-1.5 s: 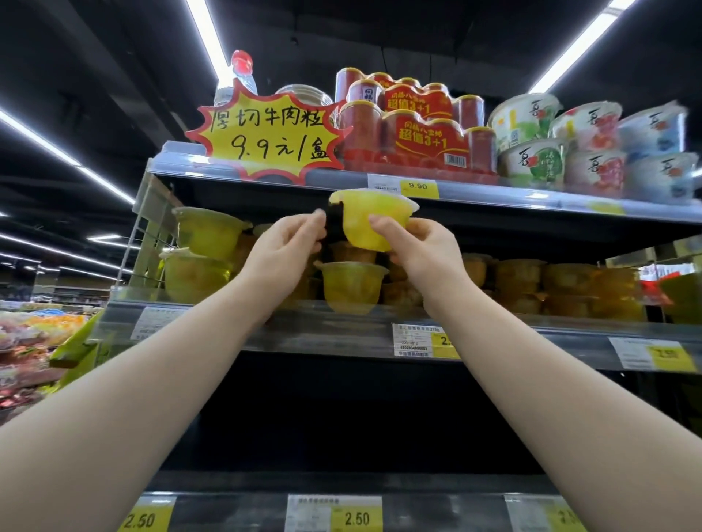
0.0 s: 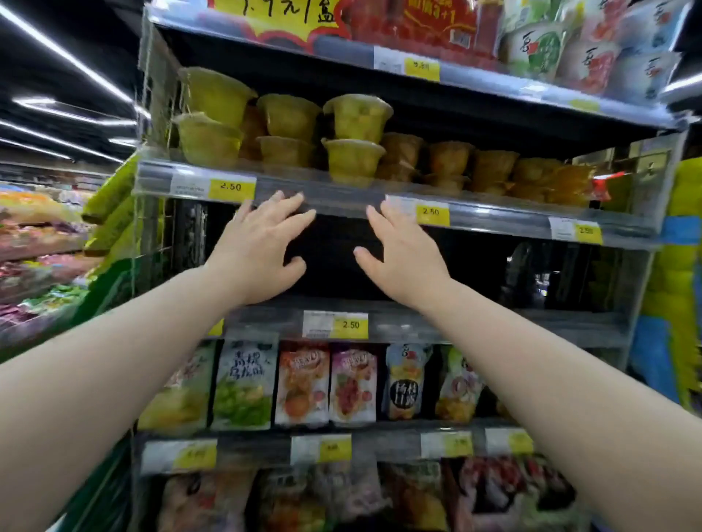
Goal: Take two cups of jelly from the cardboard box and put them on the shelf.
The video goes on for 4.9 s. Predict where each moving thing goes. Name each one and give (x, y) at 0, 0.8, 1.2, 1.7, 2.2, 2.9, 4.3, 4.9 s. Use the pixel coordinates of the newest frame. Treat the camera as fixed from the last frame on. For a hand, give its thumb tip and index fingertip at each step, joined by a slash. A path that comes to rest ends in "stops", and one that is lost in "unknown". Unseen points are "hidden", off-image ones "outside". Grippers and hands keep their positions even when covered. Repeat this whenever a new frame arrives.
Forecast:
yellow jelly cup: hidden hidden outside outside outside outside outside (489, 258)
yellow jelly cup: hidden outside outside outside outside outside (221, 463) (360, 226)
left hand: (301, 258)/(309, 207) outside outside outside outside outside (246, 493)/(212, 408) (416, 238)/(349, 197)
right hand: (358, 242)/(370, 201) outside outside outside outside outside outside/(334, 469) (460, 269)/(488, 226)

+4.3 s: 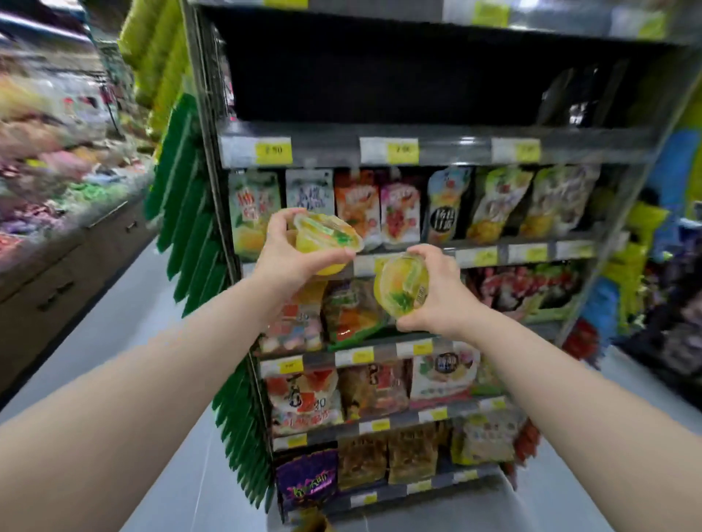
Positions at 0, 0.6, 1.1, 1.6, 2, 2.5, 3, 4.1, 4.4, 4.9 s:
yellow jelly cup: (400, 285) (562, 26) outside outside stops
yellow jelly cup: (326, 242) (442, 2) outside outside outside outside outside outside outside hidden
left hand: (354, 251)/(307, 210) outside outside outside outside outside outside outside (437, 69)/(434, 7) (370, 302)/(346, 239)
right hand: (393, 319)/(405, 249) (536, 42)/outside outside outside outside outside outside outside (484, 49)/(487, 5) (427, 276)/(413, 226)

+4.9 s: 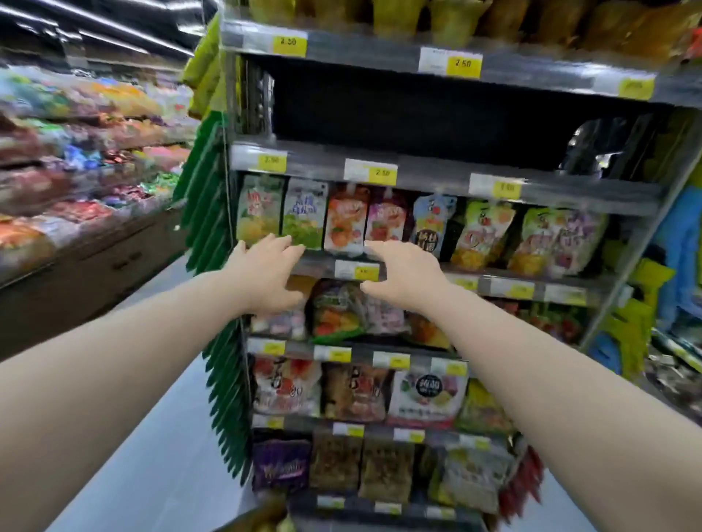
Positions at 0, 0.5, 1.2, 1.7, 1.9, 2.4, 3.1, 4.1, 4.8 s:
yellow jelly cup: hidden outside outside outside outside outside (271, 524) (463, 167) (549, 3)
yellow jelly cup: hidden outside outside outside outside outside (231, 504) (399, 135) (457, 1)
left hand: (305, 292)/(302, 239) (202, 413)/(211, 374) outside outside outside outside (245, 504)/(236, 477) (421, 138)/(381, 91) outside
right hand: (358, 279)/(361, 237) (262, 420)/(272, 379) outside outside outside outside outside/(285, 515) (452, 179)/(483, 151) (539, 7)/outside

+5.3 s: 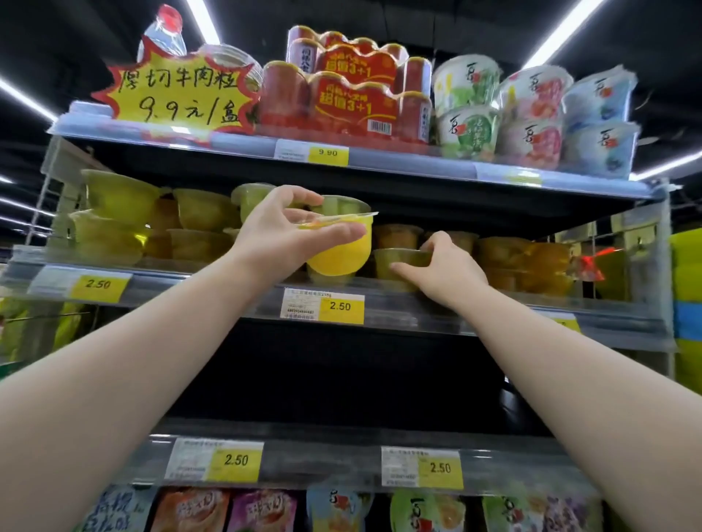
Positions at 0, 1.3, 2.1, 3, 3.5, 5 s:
yellow jelly cup: (339, 243) (421, 213) (407, 228) stops
left hand: (362, 226)/(326, 197) (385, 252)/(384, 216) (375, 260)/(390, 234) (277, 481)/(275, 385) outside unknown
right hand: (392, 258)/(424, 245) (413, 213)/(431, 215) (422, 260)/(417, 243) (397, 468)/(412, 386) outside unknown

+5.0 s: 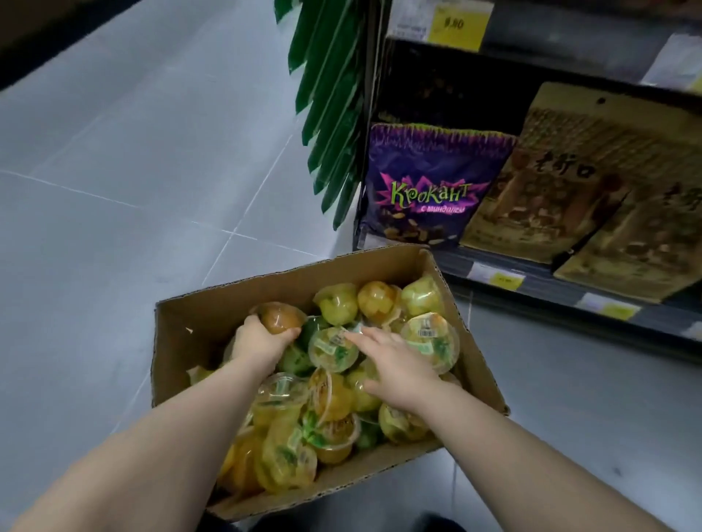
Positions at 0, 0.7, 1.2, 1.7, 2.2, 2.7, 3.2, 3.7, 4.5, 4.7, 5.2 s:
orange fruit jelly cup: (330, 395) (323, 401) (355, 323) hidden hidden hidden hidden hidden hidden hidden hidden
orange jelly cup: (280, 319) (278, 340) (280, 308) hidden hidden hidden hidden hidden hidden hidden hidden
left hand: (301, 325)/(258, 313) (288, 329)/(245, 322) (290, 299)/(275, 299) unknown
right hand: (364, 378)/(342, 326) (326, 422)/(317, 360) (336, 349)/(376, 286) unknown

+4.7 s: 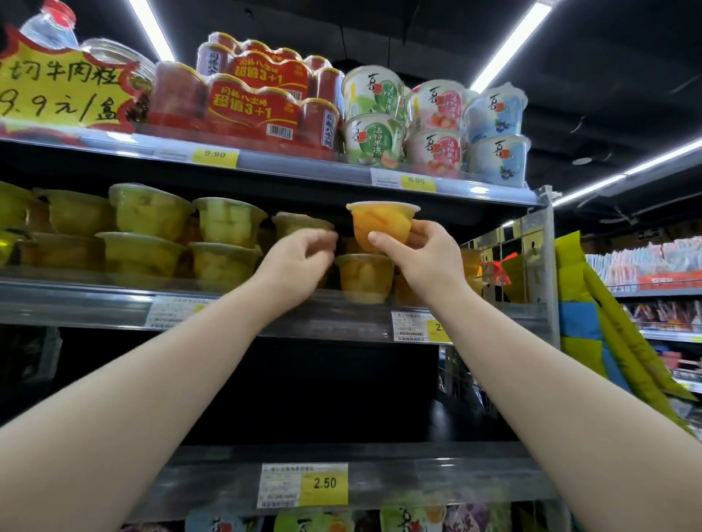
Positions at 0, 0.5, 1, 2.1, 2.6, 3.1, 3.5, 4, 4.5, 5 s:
orange jelly cup: (382, 225) (366, 231) (370, 236) hidden hidden hidden hidden hidden hidden hidden
left hand: (331, 245)/(337, 227) (322, 267)/(347, 241) (337, 273)/(355, 243) unknown
right hand: (369, 231)/(402, 220) (367, 239)/(394, 230) (373, 286)/(386, 246) outside unknown

